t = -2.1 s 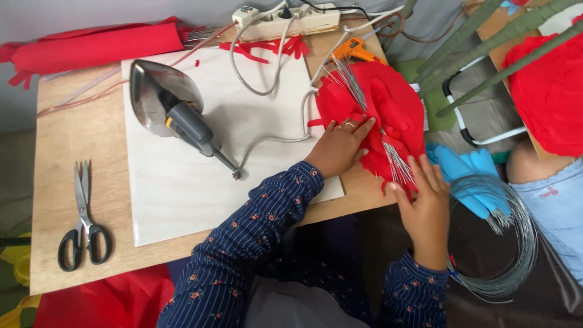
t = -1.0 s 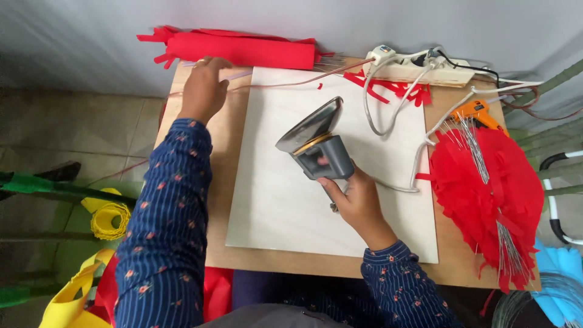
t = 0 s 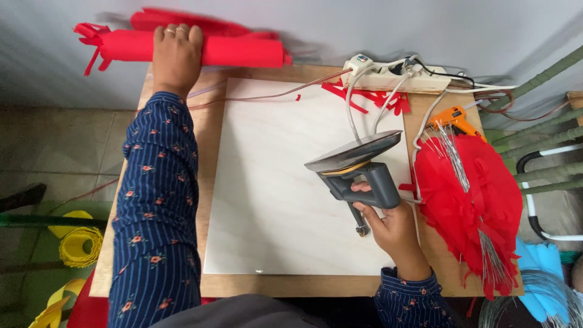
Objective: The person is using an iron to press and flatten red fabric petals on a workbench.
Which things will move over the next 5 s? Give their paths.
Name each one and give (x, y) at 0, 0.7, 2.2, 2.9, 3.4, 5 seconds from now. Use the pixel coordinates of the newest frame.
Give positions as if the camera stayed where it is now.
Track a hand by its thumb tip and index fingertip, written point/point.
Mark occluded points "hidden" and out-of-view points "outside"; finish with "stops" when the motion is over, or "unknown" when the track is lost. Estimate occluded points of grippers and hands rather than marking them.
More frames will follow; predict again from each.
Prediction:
stack of red fabric petals: (191, 46) (146, 155) (242, 202) (256, 191) (259, 194) (248, 227)
bundle of wires and red fabric strips: hidden hidden (222, 213) (233, 201) (231, 195) hidden
left hand: (192, 38)/(193, 40) (138, 140)/(142, 137) (204, 224)/(174, 189) (216, 175)/(205, 164) (248, 179)/(208, 174) unknown
right hand: (357, 205)/(356, 188) (323, 299)/(327, 284) (266, 217)/(267, 200) (288, 197)/(272, 192) (283, 203)/(275, 192) (289, 237)/(280, 218)

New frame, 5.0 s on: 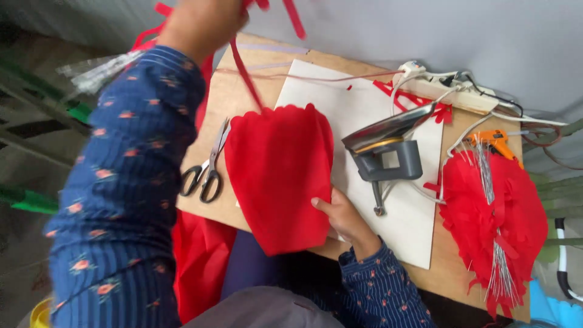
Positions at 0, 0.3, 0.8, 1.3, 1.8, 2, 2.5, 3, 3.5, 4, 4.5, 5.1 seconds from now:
grey electric iron: (386, 146) (386, 146) (386, 146) (386, 146) (386, 146) (386, 146) (386, 146) (403, 147) (460, 171) (428, 157) (403, 156) (359, 158)
stack of red fabric petals: (281, 175) (284, 180) (294, 176) (288, 184) (293, 192) (284, 175) (283, 168) (285, 168) (290, 158) (317, 170) (315, 173) (311, 172)
bundle of wires and red fabric strips: hidden (268, 36) (299, 56) (301, 51) (297, 55) stops
right hand: (312, 197)/(307, 182) (311, 201)/(306, 187) (312, 200)/(305, 188) (318, 205)/(314, 191) (326, 216)/(322, 199) (315, 198)/(316, 179) (387, 183)/(425, 174) (418, 157)/(418, 164) (481, 183)/(485, 190) (443, 164)/(464, 166) (413, 155)/(437, 157) (356, 143)/(366, 132)

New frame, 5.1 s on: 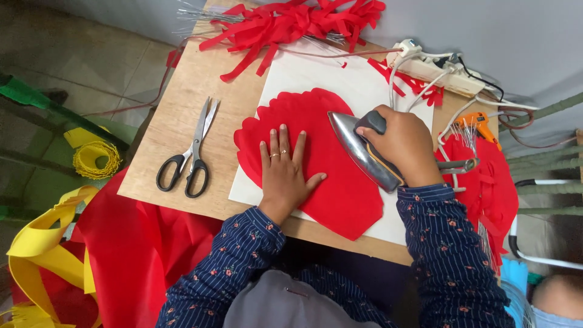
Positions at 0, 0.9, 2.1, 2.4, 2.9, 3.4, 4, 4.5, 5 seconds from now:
grey electric iron: (369, 148) (347, 134) (384, 139) (349, 153) (374, 146) (319, 140) (355, 125) (329, 131) (358, 142)
left hand: (326, 173)/(300, 135) (331, 179)/(298, 131) (310, 164)/(298, 129) (307, 167)/(297, 130) (308, 169)/(291, 127) (321, 183)/(282, 135) (321, 183)/(282, 133) (321, 180)/(282, 134) (306, 171)/(290, 133)
right hand: (363, 130)/(373, 118) (343, 115)/(354, 102) (382, 114)/(400, 109) (345, 132)/(362, 120) (374, 118)/(392, 112) (316, 126)/(322, 108) (352, 103)/(364, 90) (325, 113)/(337, 99) (356, 122)/(375, 110)

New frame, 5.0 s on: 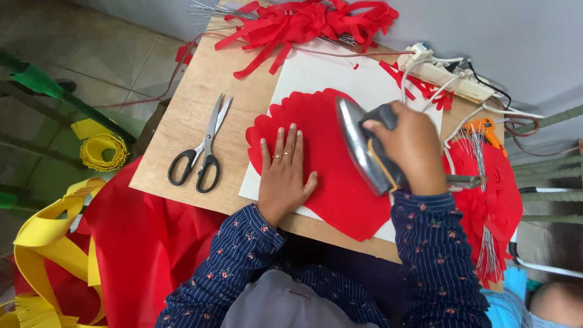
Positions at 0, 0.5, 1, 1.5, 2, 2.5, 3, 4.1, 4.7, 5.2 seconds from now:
grey electric iron: (370, 144) (376, 155) (431, 151) (340, 163) (336, 179) (355, 214) (343, 167) (421, 199) (439, 159) (344, 170)
left hand: (315, 171)/(301, 133) (311, 171)/(298, 135) (298, 144)/(282, 113) (294, 75)/(318, 75) (316, 115)/(337, 107) (318, 118)/(337, 106) (317, 115)/(334, 108) (270, 68)/(283, 60) (302, 203)/(305, 172) (303, 180)/(275, 144)
right hand: (368, 124)/(386, 113) (377, 133)/(395, 128) (435, 134)/(454, 128) (331, 162)/(338, 143) (331, 188)/(334, 171) (352, 228)/(349, 210) (334, 165)/(345, 151) (429, 197)/(440, 178) (445, 149)/(460, 143) (344, 157)/(358, 146)

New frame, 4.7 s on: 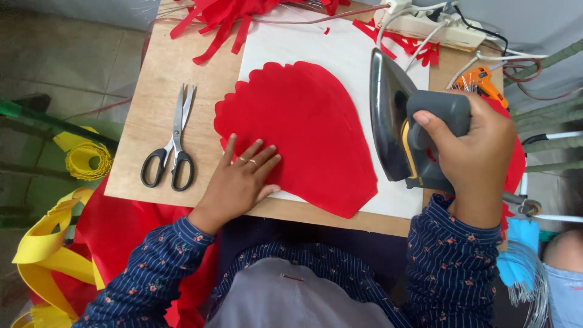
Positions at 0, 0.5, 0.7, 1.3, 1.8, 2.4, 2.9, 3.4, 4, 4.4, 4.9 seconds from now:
grey electric iron: (414, 123) (320, 148) (327, 148) (383, 142) (343, 147) (431, 137) (450, 141) (448, 145) (455, 153) (441, 156) (347, 120)
single red fabric petal: hidden hidden hidden hidden hidden (295, 139) (287, 132) (220, 66) outside (205, 17) (211, 19)
left hand: (281, 188)/(281, 155) (282, 163)/(248, 129) (283, 163)/(247, 129) (282, 161)/(245, 128) (276, 160)/(246, 128) (315, 203)/(325, 191) (310, 188)/(308, 178) unknown
right hand: (419, 111)/(436, 101) (317, 134)/(332, 119) (321, 134)/(341, 122) (376, 129)/(401, 119) (337, 131)/(359, 118) (459, 124)/(470, 127) (488, 143)/(487, 144) (484, 145)/(481, 146) (491, 156)/(489, 155) (467, 158)/(474, 147) (344, 104)/(363, 86)

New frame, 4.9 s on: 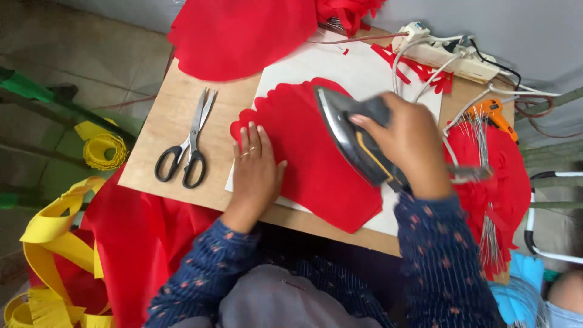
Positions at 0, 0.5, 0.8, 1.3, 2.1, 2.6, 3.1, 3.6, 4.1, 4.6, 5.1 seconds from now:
grey electric iron: (360, 135) (329, 124) (356, 126) (317, 131) (361, 131) (322, 115) (361, 130) (339, 147) (366, 148) (327, 138) (366, 139)
left hand: (283, 163)/(263, 129) (300, 150)/(271, 121) (308, 157)/(274, 121) (320, 178)/(278, 127) (319, 177)/(278, 126) (319, 177)/(276, 126) (318, 173)/(275, 125) (318, 168)/(285, 122) (318, 169)/(285, 121) (317, 171)/(283, 122) (315, 166)/(282, 121)
right hand: (358, 119)/(378, 104) (323, 105)/(341, 94) (350, 103)/(369, 95) (310, 111)/(326, 98) (353, 111)/(375, 107) (316, 97)/(333, 87) (359, 104)/(379, 102) (336, 126)/(352, 120) (364, 128)/(382, 125) (323, 116)/(339, 109) (364, 118)/(385, 116)

